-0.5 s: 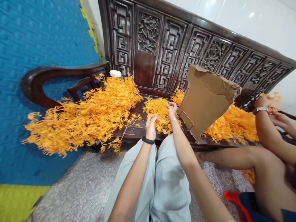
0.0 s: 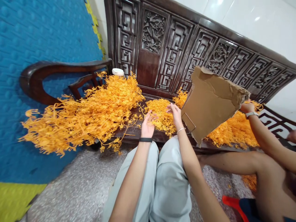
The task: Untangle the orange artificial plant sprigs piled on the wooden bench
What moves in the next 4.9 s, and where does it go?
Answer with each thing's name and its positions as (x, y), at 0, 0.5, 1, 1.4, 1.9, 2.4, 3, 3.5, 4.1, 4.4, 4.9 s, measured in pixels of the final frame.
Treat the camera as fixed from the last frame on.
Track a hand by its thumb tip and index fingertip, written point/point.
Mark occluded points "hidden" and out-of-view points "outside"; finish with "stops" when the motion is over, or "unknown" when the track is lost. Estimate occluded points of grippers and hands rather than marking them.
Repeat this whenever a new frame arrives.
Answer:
orange artificial plant sprig: (151, 117) (150, 118) (153, 120) (154, 120) (154, 121) (154, 120) (155, 119) (155, 119) (154, 125) (157, 122) (149, 123)
left hand: (151, 114)/(152, 111) (151, 117)/(148, 115) (151, 117)/(153, 117) (153, 116)/(156, 118) (153, 116)/(154, 119) (157, 118)/(157, 119) (160, 121)/(159, 122) (158, 119)/(159, 122) (157, 128)/(158, 132) (160, 126)/(161, 130) (153, 126)/(155, 128)
right hand: (171, 105)/(168, 108) (152, 120)/(154, 116) (157, 115)/(160, 115) (160, 113)/(162, 114) (159, 108)/(161, 110) (160, 108)/(161, 109) (160, 108)/(161, 109) (160, 107)/(162, 109) (175, 103)/(176, 104) (172, 106)/(174, 103) (157, 112)/(158, 115)

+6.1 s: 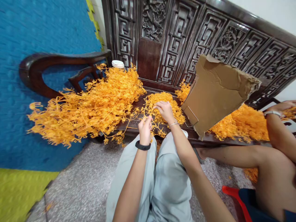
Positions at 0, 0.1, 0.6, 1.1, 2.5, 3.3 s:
orange artificial plant sprig: (151, 116) (150, 116) (149, 116) (155, 117) (143, 106) (135, 109)
left hand: (152, 115)/(152, 121) (150, 115)/(150, 120) (149, 114)/(149, 120) (160, 110)/(157, 118) (139, 91)/(142, 94) (137, 98)/(138, 101)
right hand: (154, 105)/(154, 108) (153, 104)/(153, 106) (154, 101)/(150, 99) (171, 99)/(169, 101) (149, 102)/(147, 101) (153, 93)/(152, 97)

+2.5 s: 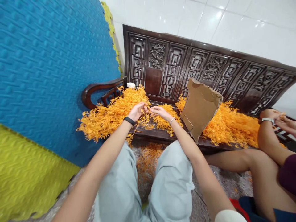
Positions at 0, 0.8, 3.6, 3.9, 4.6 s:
orange artificial plant sprig: (147, 113) (142, 115) (152, 124) (150, 120) (157, 110)
left hand: (145, 104)/(147, 105) (143, 108)/(144, 110) (162, 118)/(157, 123) (158, 113)/(150, 117) (161, 110)/(154, 114)
right hand: (151, 110)/(150, 110) (154, 104)/(154, 107) (167, 110)/(169, 110) (165, 107)/(164, 108) (162, 106)/(162, 107)

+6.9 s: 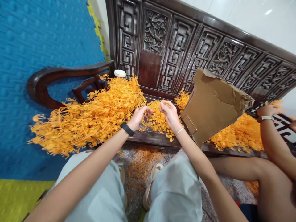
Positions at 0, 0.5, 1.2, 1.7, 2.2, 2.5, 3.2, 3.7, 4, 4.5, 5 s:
orange artificial plant sprig: (147, 116) (146, 112) (143, 118) (146, 119) (144, 116) (145, 115) (143, 110) (153, 114) (150, 115) (142, 115) (140, 112)
left hand: (150, 106)/(151, 112) (150, 105)/(149, 110) (154, 113)/(145, 128) (153, 112)/(151, 122) (147, 105)/(147, 114) (145, 103)/(147, 114) (136, 95)/(139, 106) (156, 112)/(153, 119) (154, 114)/(152, 121) (147, 115)/(144, 123) (150, 110)/(147, 116)
right hand: (161, 103)/(161, 103) (153, 104)/(150, 105) (159, 103)/(154, 108) (151, 108)/(151, 107) (148, 108)/(149, 109) (148, 108)/(149, 110) (150, 112)/(152, 115) (158, 107)/(159, 106) (158, 109)/(158, 109) (153, 108)/(154, 108) (155, 102)/(155, 101)

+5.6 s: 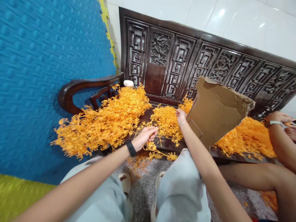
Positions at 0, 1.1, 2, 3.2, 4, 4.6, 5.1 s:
orange artificial plant sprig: (154, 141) (147, 121) (147, 120) (147, 119) (153, 116) (150, 125) (143, 123)
left hand: (159, 128)/(155, 135) (146, 111)/(149, 113) (147, 109)/(150, 111) (144, 112)/(149, 118) (148, 107)/(152, 111) (147, 112)/(149, 118) (143, 108)/(144, 113)
right hand: (177, 110)/(178, 109) (155, 114)/(155, 120) (153, 118)/(153, 119) (160, 117)/(161, 117) (163, 111)/(165, 108) (177, 110)/(178, 109) (171, 115)/(172, 111)

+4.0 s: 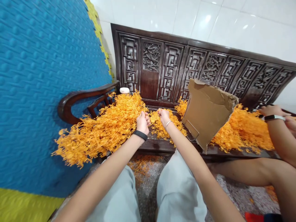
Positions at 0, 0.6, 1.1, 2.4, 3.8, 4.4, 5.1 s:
orange artificial plant sprig: (148, 120) (146, 128) (139, 126) (146, 124) (134, 137) (143, 127) (144, 127)
left hand: (143, 111)/(146, 114) (142, 116)/(144, 121) (139, 112)/(139, 117) (144, 112)/(144, 117) (136, 119)/(125, 133) (144, 117)/(144, 122) (145, 115)/(152, 114)
right hand: (159, 113)/(160, 111) (172, 112)/(173, 111) (167, 117)/(168, 113) (149, 121)/(152, 122) (159, 130)/(159, 131) (166, 120)/(168, 117) (143, 135)/(147, 134)

